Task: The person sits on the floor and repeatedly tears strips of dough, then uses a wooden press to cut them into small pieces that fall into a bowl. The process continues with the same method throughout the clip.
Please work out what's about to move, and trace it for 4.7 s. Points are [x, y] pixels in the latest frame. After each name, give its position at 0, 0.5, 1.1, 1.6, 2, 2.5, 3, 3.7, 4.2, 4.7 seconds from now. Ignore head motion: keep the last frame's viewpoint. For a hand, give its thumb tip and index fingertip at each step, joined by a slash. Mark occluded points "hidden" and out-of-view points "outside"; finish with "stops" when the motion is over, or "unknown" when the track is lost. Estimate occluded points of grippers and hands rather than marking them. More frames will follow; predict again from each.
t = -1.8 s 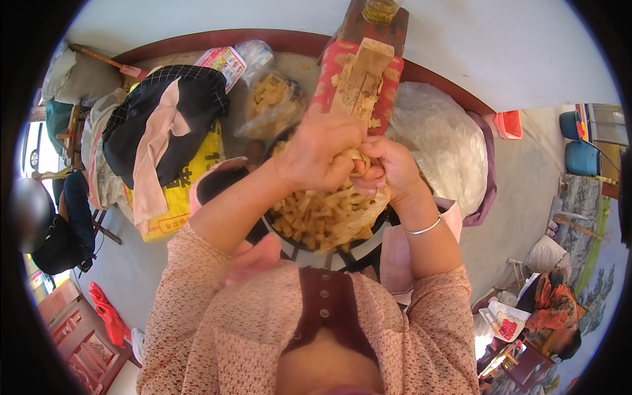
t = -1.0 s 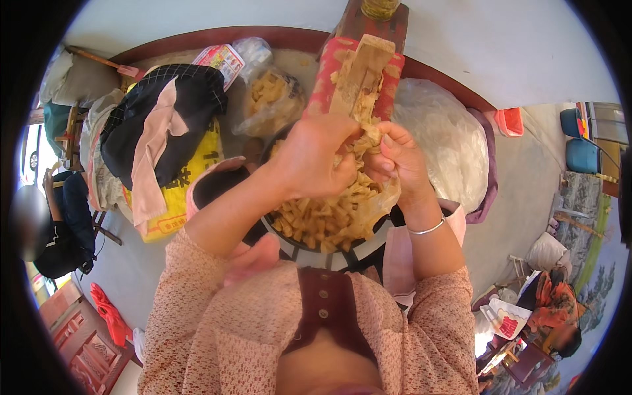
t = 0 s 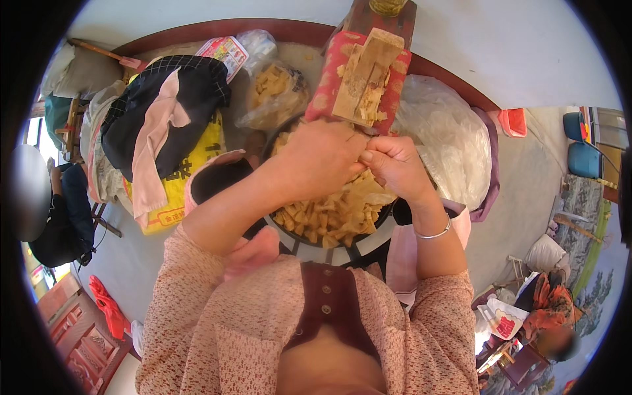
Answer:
pale yellow dough strip: [365, 178] [373, 94] [383, 138] [344, 126] [334, 132] [372, 150] [367, 155] [375, 147] [370, 133] [372, 143]
left hand: [366, 164]/[353, 147] [352, 98]/[349, 90] [349, 128]/[332, 126] [328, 74]/[344, 109] [255, 41]/[280, 77] [370, 128]/[385, 114] [353, 137]/[360, 133] [354, 131]/[349, 129] [370, 148]/[341, 150] [342, 129]/[326, 134]
right hand: [364, 154]/[365, 165] [386, 102]/[384, 108] [377, 100]/[374, 116] [354, 120]/[342, 135] [353, 132]/[345, 154] [356, 141]/[362, 132] [374, 140]/[374, 156] [392, 148]/[378, 143] [381, 129]/[367, 128] [394, 144]/[389, 156]

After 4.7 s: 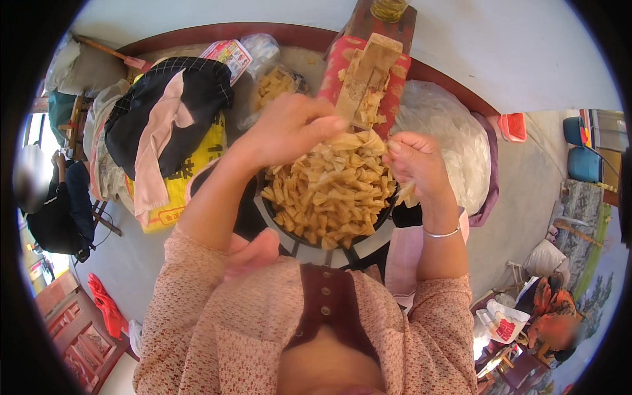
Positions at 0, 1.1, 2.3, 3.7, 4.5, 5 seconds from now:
pale yellow dough strip: [370, 143] [381, 152] [432, 108] [322, 141] [314, 119] [333, 95]
left hand: [340, 129]/[325, 135] [367, 163]/[355, 159] [381, 185]/[385, 162] [296, 123]/[303, 129] [344, 117]/[349, 91] [326, 116]/[340, 109]
right hand: [392, 145]/[387, 157] [399, 144]/[402, 158] [428, 121]/[413, 124] [346, 144]/[333, 160] [334, 149]/[341, 147] [351, 130]/[351, 137]

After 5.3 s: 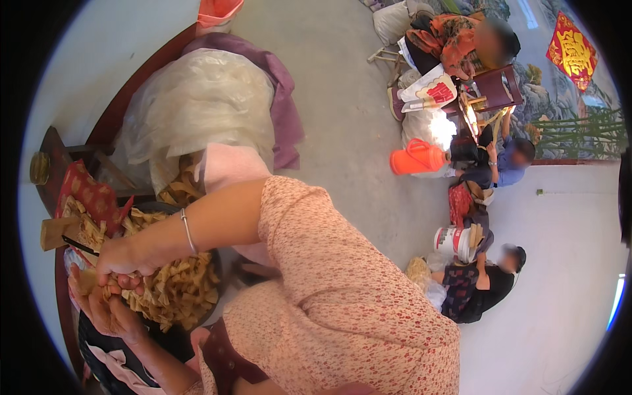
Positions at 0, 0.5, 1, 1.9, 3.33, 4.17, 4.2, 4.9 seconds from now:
pale yellow dough strip: [97, 283] [108, 288] [104, 275] [106, 270] [104, 282] [141, 283] [142, 284] [81, 238]
left hand: [103, 294]/[98, 280] [105, 294]/[103, 282] [105, 286]/[100, 276] [115, 281]/[100, 277] [99, 301]/[112, 300] [143, 299]/[141, 297] [144, 300]/[142, 299] [83, 252]/[78, 245]
right hand: [105, 282]/[113, 289] [118, 293]/[120, 288] [115, 282]/[110, 276] [108, 258]/[105, 266] [104, 266]/[115, 265] [140, 277]/[146, 268] [142, 277]/[148, 268] [84, 228]/[85, 225]

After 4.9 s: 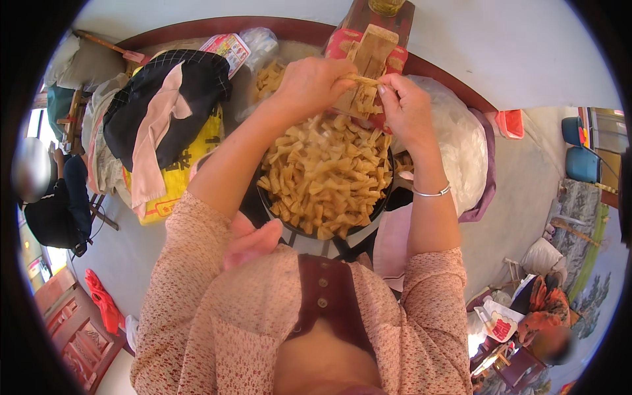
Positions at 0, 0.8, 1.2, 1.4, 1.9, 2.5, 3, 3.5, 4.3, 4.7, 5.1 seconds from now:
pale yellow dough strip: [365, 81] [363, 75] [339, 65] [334, 57] [346, 81] [358, 76] [315, 72] [312, 86] hidden hidden hidden
pale yellow dough strip: hidden hidden hidden hidden hidden hidden hidden hidden hidden [398, 163] [527, 117]
left hand: [351, 83]/[350, 73] [352, 78]/[347, 67] [339, 71]/[338, 73] [335, 64]/[348, 61] [349, 78]/[357, 66] [340, 73]/[340, 68] [301, 69]/[302, 67] [300, 94]/[296, 87] [348, 166]/[348, 160] [349, 166]/[349, 158] [383, 171]/[378, 167]
right hand: [383, 89]/[382, 88] [378, 80]/[377, 79] [378, 101]/[378, 105] [360, 117]/[363, 119] [363, 103]/[370, 87] [377, 80]/[378, 77] [368, 125]/[363, 123] [320, 87]/[332, 76] [392, 161]/[398, 159] [400, 156]/[400, 154] [532, 119]/[530, 117]

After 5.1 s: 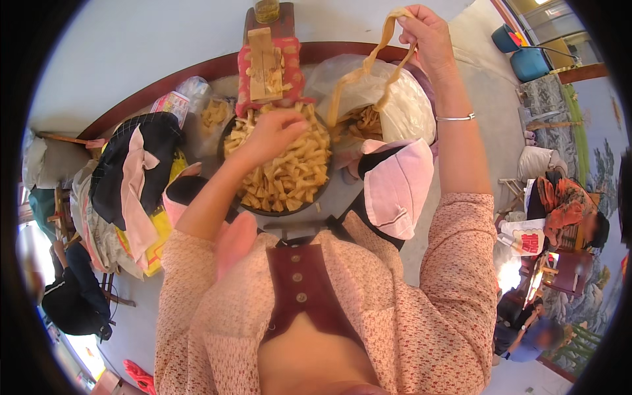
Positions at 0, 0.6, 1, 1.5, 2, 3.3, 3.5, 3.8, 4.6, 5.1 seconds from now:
pale yellow dough strip: [391, 22] [354, 32] [326, 54] [307, 110] [398, 59] [329, 58] [325, 57] [317, 57] [267, 81] [279, 90]
left hand: [305, 125]/[303, 127] [200, 54]/[260, 19] [184, 58]/[198, 61] [348, 144]/[340, 149] [295, 142]/[288, 125] [289, 131]/[270, 110] [293, 141]/[277, 115] [296, 136]/[283, 114] [251, 56]/[269, 65] [263, 84]/[269, 70]
right hand: [395, 20]/[395, 20] [406, 41]/[411, 37] [435, 60]/[441, 58] [325, 109]/[299, 88] [424, 18]/outside [328, 51]/[314, 48] [321, 45]/[308, 48] [316, 49]/[304, 57] [273, 80]/[271, 95] [269, 95]/[269, 88]

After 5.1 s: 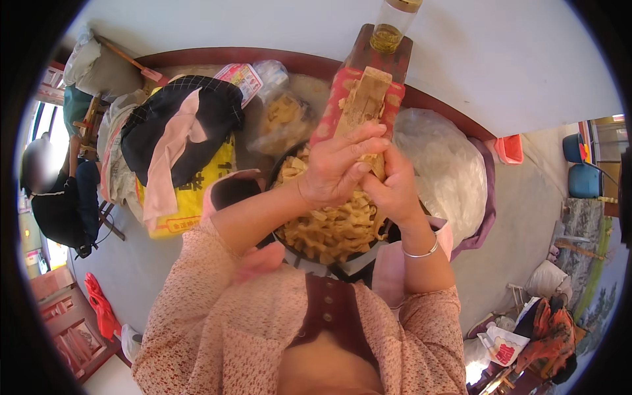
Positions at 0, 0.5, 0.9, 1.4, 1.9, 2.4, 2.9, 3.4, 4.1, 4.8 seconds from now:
pale yellow dough strip: [375, 164] [367, 173] [361, 153] [365, 144] [364, 162] [358, 162] [363, 143] [381, 121] [354, 135] [360, 172]
left hand: [364, 152]/[375, 133] [358, 163]/[361, 158] [346, 152]/[348, 152] [348, 146]/[343, 144] [341, 146]/[325, 160] [331, 156]/[315, 156] [345, 143]/[340, 140] [343, 142]/[335, 135] [327, 111]/[342, 105] [342, 154]/[348, 153]
right hand: [362, 161]/[364, 149] [376, 163]/[373, 180] [363, 164]/[364, 153] [375, 147]/[366, 149] [382, 163]/[380, 166] [378, 165]/[379, 170] [378, 142]/[379, 147] [381, 121]/[384, 131] [372, 149]/[358, 145] [367, 164]/[364, 169]

